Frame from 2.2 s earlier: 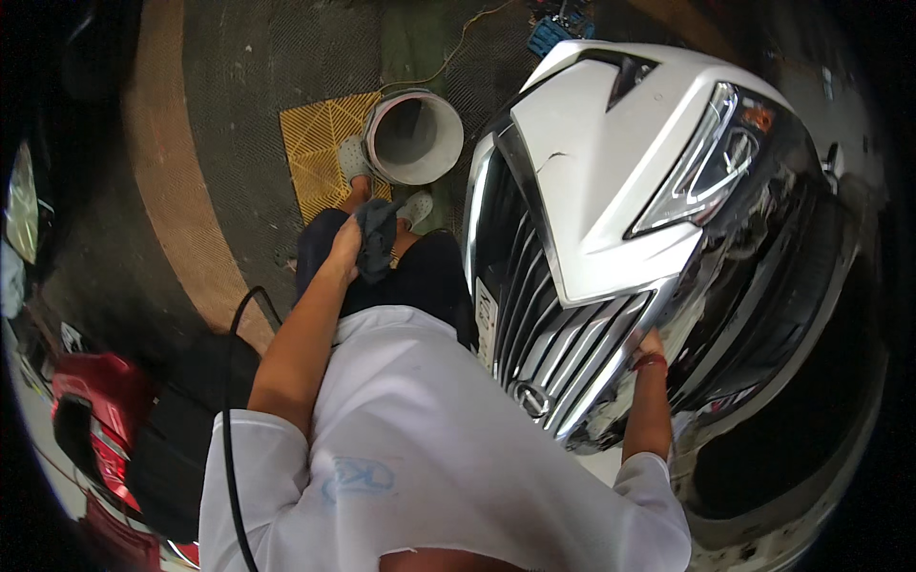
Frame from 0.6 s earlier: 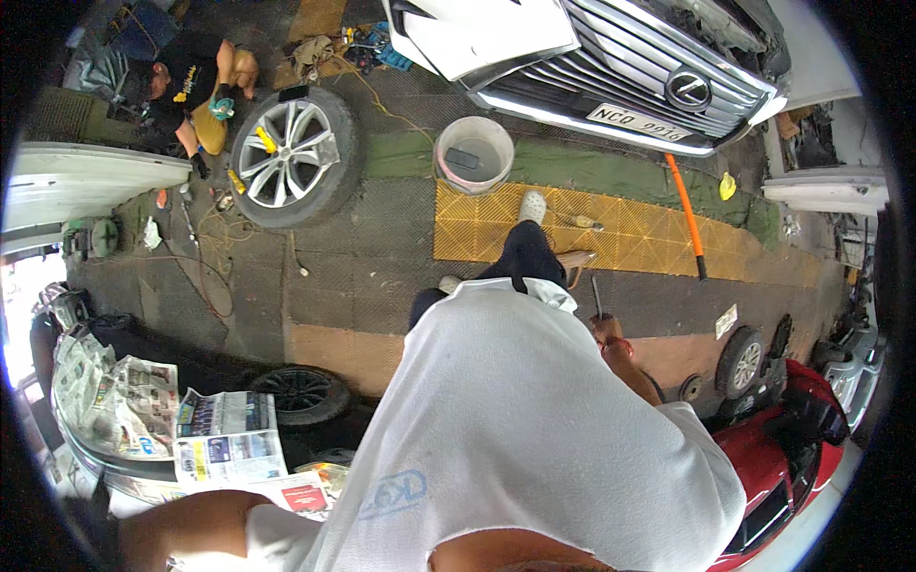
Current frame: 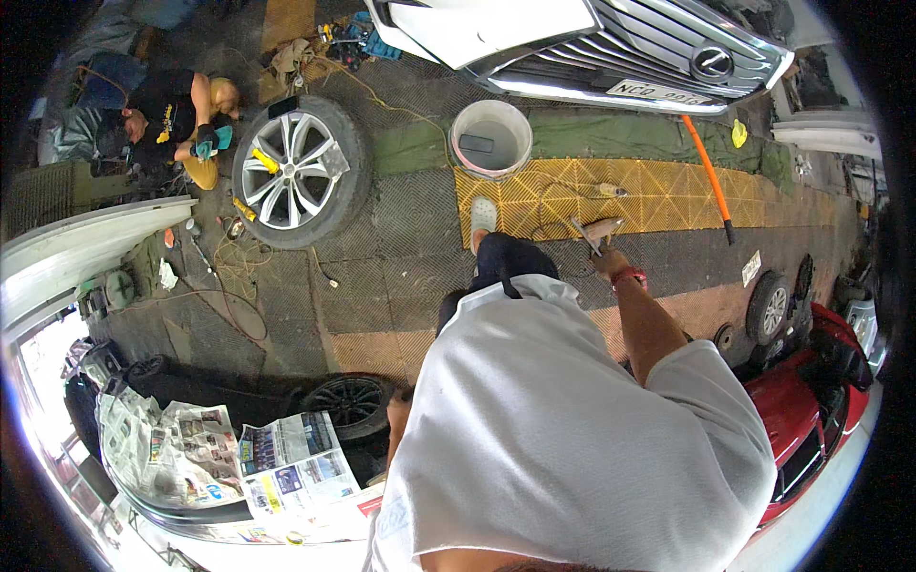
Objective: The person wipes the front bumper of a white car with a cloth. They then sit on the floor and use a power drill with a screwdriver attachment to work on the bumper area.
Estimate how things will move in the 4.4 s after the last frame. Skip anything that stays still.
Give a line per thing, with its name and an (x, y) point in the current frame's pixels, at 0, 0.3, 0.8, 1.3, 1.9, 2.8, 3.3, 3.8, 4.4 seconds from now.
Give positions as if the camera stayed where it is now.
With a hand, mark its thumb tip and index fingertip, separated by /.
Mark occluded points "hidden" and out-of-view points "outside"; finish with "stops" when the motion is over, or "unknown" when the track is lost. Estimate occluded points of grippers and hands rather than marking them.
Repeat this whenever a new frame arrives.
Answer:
dark gray cloth: hidden hidden (306, 294) (357, 220) (483, 158) (472, 161) stops
thin metal rod tool: (587, 237) (539, 199) (531, 255) (518, 300) (539, 207) (514, 151) (432, 107) hidden hidden
worn orange drill-shaped heat gun: (603, 229) (603, 229) (603, 229) (603, 229) (603, 229) (603, 229) (609, 239) (591, 223) (556, 129)
left hand: (420, 388)/(409, 385) (393, 384)/(384, 387) (292, 273)/(299, 276) (351, 196)/(357, 191) (479, 175)/(490, 153) (519, 156)/(521, 152) (428, 101)/(424, 78) (518, 179)/(526, 168) (452, 189)/(461, 186)
right hand: (591, 253)/(598, 249) (550, 216)/(558, 214) (528, 276)/(536, 282) (511, 311)/(512, 319) (539, 220)/(542, 221) (551, 186)/(549, 177) (599, 244)/(612, 246) (577, 221)/(587, 230) (531, 153)/(543, 137)

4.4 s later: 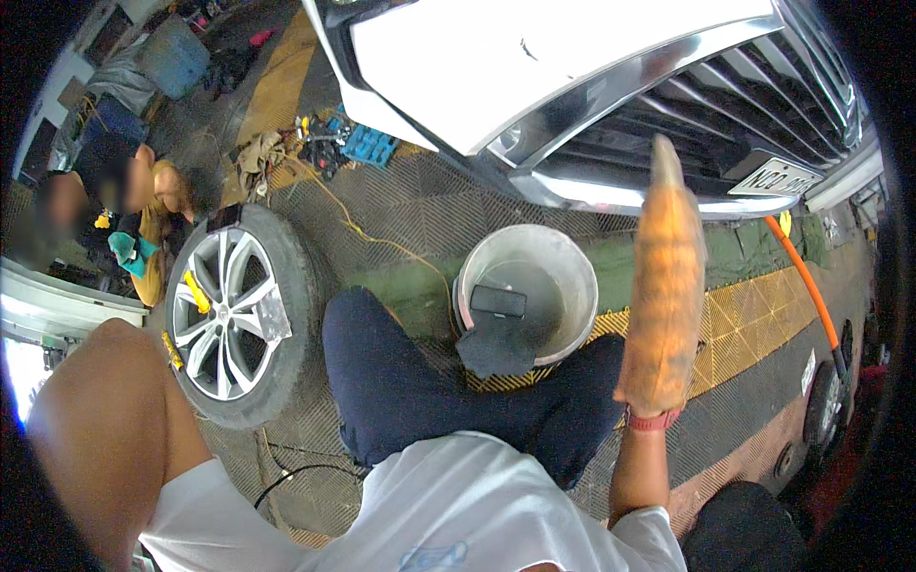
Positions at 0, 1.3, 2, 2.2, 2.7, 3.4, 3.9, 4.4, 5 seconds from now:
worn orange drill-shaped heat gun: (663, 286) (547, 183) (539, 175) (537, 177) (520, 175) stops
left hand: outside (415, 276)/(419, 280) (420, 277)/(421, 279) stops
right hand: (629, 344)/(650, 309) (542, 234)/(577, 216) (537, 234)/(574, 203) (544, 235)/(572, 209) (524, 243)/(560, 207) (543, 243)/(561, 209) stops

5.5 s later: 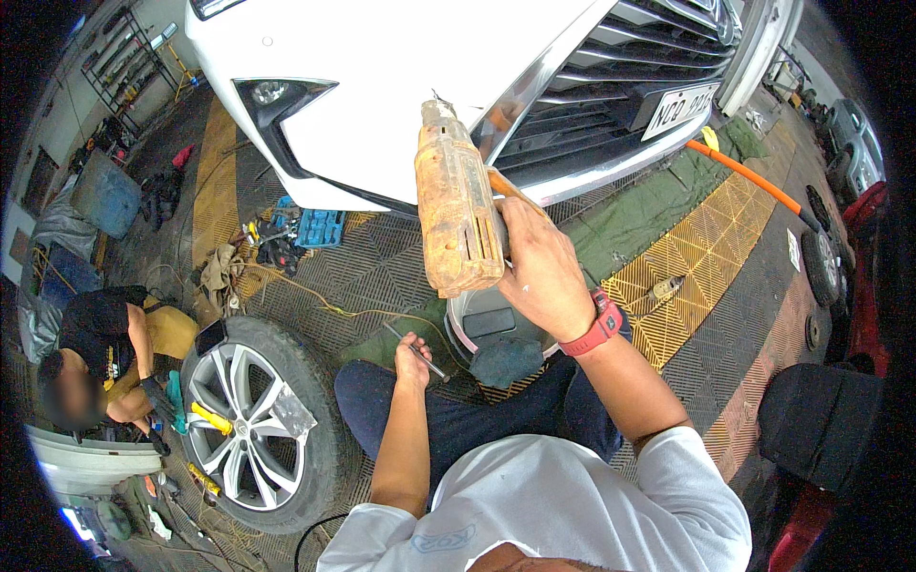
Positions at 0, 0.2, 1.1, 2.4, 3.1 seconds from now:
worn orange drill-shaped heat gun: (458, 204) (459, 205) (457, 203) (476, 197) (476, 202)

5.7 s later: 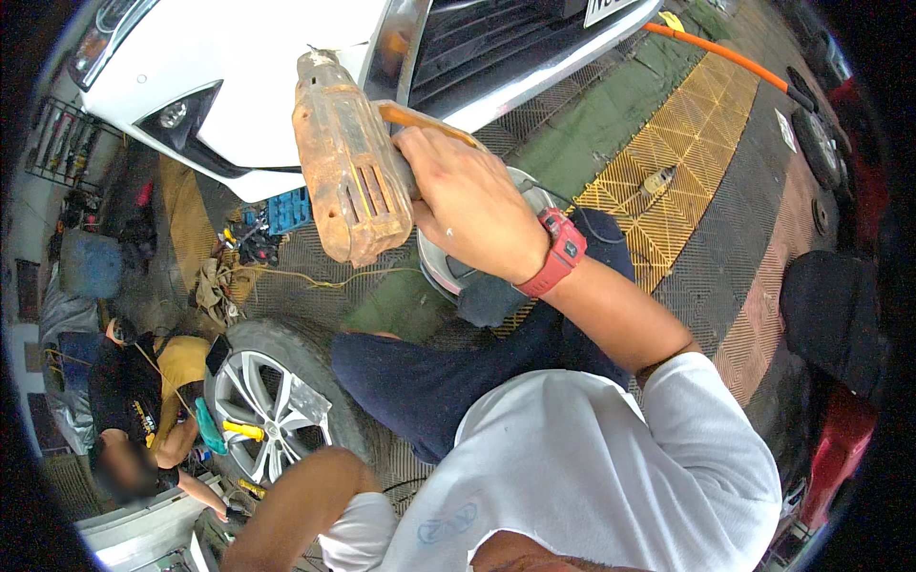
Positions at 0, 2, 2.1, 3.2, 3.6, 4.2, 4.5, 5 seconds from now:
thin metal rod tool: hidden (386, 353) (418, 330) (354, 39) (349, 35) (333, 27) (348, 30) (347, 32)
worn orange drill-shaped heat gun: (351, 164) (294, 196) (284, 201) (321, 173) stops
right hand: (419, 193)/(409, 150) (452, 345)/(454, 323) (466, 345)/(465, 322) (404, 39)/(361, 28) (404, 18)/(352, 20) (391, 3)/(337, 15) (403, 6)/(347, 17) (402, 4)/(348, 15)

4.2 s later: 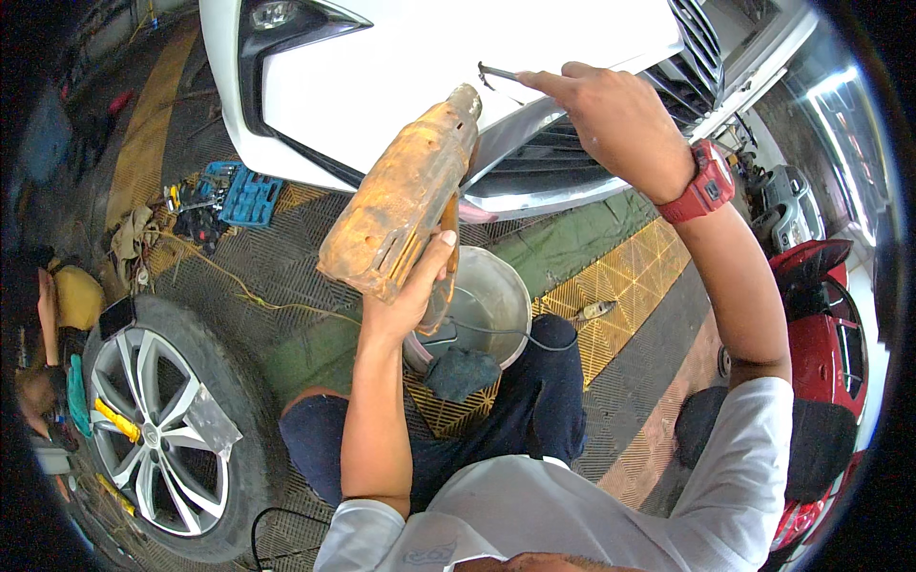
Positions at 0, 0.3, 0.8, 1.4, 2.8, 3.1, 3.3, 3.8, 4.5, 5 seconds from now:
thin metal rod tool: (521, 79) (522, 89) (522, 90) (520, 78) (548, 57) (541, 65) (541, 67) (535, 69) stops
worn orange drill-shaped heat gun: (402, 197) (401, 198) (408, 197) (484, 277) (394, 185) (405, 175) (405, 173) (399, 169) stops
left hand: (449, 235)/(441, 242) (447, 236)/(441, 247) (453, 235)/(445, 240) (490, 327)/(488, 312) (449, 226)/(444, 239) (464, 217)/(454, 208) (463, 215)/(452, 207) (455, 207)/(450, 212) stops
right hand: (580, 102)/(532, 73) (578, 107)/(531, 79) (581, 106)/(535, 79) (571, 97)/(529, 71) (597, 78)/(556, 46) (590, 87)/(551, 58) (592, 88)/(552, 59) (590, 88)/(542, 59) stops

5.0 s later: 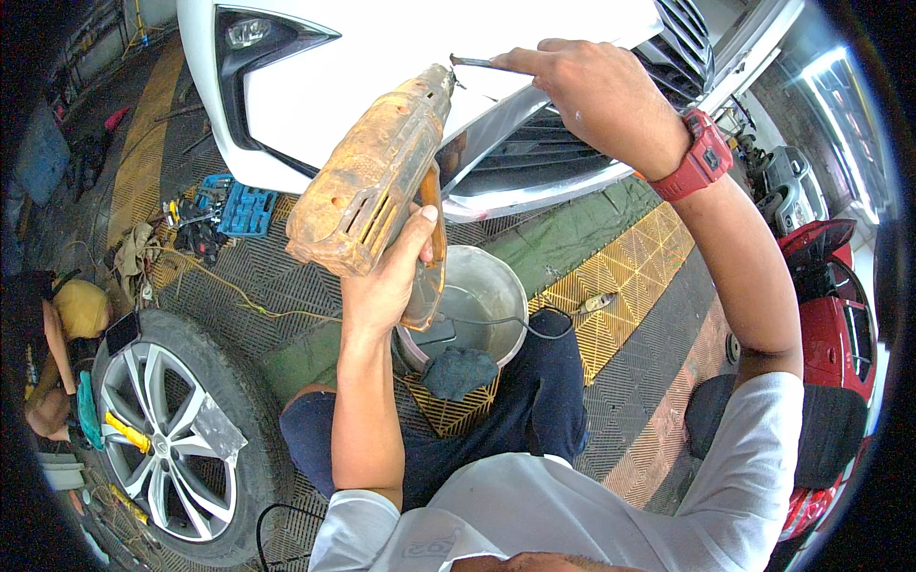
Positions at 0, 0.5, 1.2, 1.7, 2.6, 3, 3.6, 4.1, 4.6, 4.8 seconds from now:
thin metal rod tool: (499, 64) (499, 65) (498, 64) (485, 70) (482, 69) (490, 79) (494, 82) (497, 84) stops
worn orange drill-shaped heat gun: (371, 174) (369, 175) (367, 176) (521, 284) (571, 328) (578, 344) stops
left hand: (429, 210)/(424, 213) (428, 209)/(423, 219) (430, 218)/(420, 214) (526, 336)/(521, 330) (572, 375)/(574, 371) (575, 404)/(585, 384) (574, 413)/(585, 394) stops
right hand: (561, 76)/(506, 54) (560, 76)/(507, 52) (557, 75)/(504, 53) (537, 77)/(496, 58) (545, 76)/(491, 57) (555, 86)/(502, 69) (550, 91)/(507, 73) (547, 92)/(507, 74) (550, 101)/(515, 79) (546, 100)/(510, 79)

